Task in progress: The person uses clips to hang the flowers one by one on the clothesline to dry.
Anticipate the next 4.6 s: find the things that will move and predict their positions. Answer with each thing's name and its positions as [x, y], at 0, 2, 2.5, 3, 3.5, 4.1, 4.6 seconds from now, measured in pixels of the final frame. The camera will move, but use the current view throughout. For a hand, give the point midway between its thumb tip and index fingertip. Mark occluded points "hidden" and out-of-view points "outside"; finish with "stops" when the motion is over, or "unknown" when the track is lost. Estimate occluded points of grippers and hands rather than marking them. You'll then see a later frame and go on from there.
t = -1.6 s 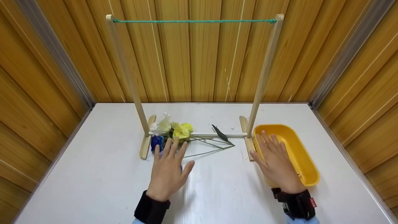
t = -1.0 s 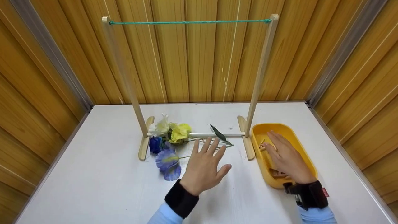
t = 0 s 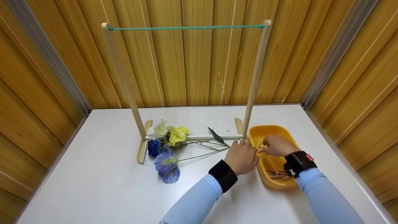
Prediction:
beige clip with hook: [262, 147] hidden [264, 142] [246, 142] [240, 145] [241, 146] [244, 145]
left hand: [258, 156] [254, 150] [246, 143] [242, 145] [240, 152] [226, 151] [202, 159]
right hand: [267, 152] [265, 153] [267, 144] [247, 144] [239, 145] [243, 145] [247, 144]

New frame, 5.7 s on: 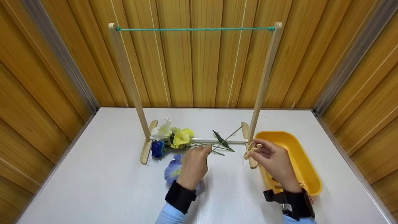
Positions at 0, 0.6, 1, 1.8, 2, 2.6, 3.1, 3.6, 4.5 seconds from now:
purple iris flower: [176, 172] [216, 177] [221, 179] [247, 165] [246, 169] [244, 168] stops
left hand: [208, 157] [212, 152] [213, 151] [216, 168] [216, 170] [211, 170] [210, 174] [200, 170] [191, 169]

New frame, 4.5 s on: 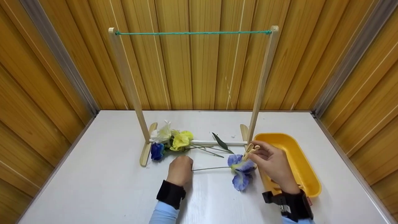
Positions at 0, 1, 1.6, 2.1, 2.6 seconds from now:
purple iris flower: [241, 170] [237, 169] [232, 169] [226, 162] [227, 153]
beige clip with hook: [249, 151] [249, 151] [249, 151] [248, 149] [254, 131]
left hand: [191, 171] [196, 149] [209, 139] [219, 131] [231, 111]
right hand: [252, 151] [252, 151] [252, 151] [252, 148] [257, 130]

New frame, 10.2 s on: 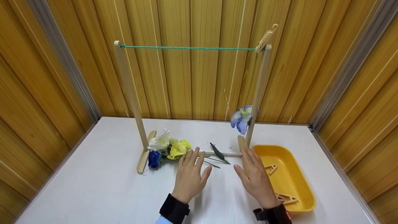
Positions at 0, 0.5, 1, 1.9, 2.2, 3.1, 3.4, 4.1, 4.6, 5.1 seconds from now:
beige clip with hook: [271, 169] [271, 169] hidden hidden [266, 166] [263, 167] [262, 157] [244, 153] [230, 163] [226, 164]
left hand: [211, 162] [218, 166] [231, 172] [253, 177] [254, 177] [245, 177] [238, 174] [229, 165] stops
right hand: [243, 159] [248, 158] [262, 156] [267, 165] [272, 171] [270, 172] [268, 163] [245, 156] [232, 162] [228, 166]

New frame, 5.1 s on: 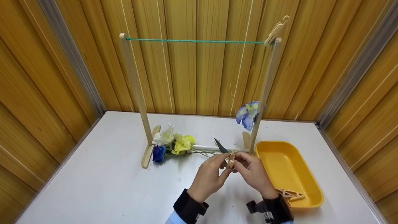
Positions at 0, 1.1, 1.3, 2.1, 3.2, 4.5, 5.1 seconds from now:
yellow flower with leaf: [183, 144] [183, 144] [183, 144] [183, 144] [183, 150] [182, 176] [187, 174]
beige clip with hook: [231, 160] [238, 158] [240, 157] [241, 157] [243, 155] [247, 155] [249, 154]
left hand: [236, 163] [218, 163] [215, 160] [212, 154] [218, 156] [213, 177] [218, 164]
right hand: [233, 162] [240, 161] [242, 160] [243, 160] [244, 159] [248, 160] [250, 158]

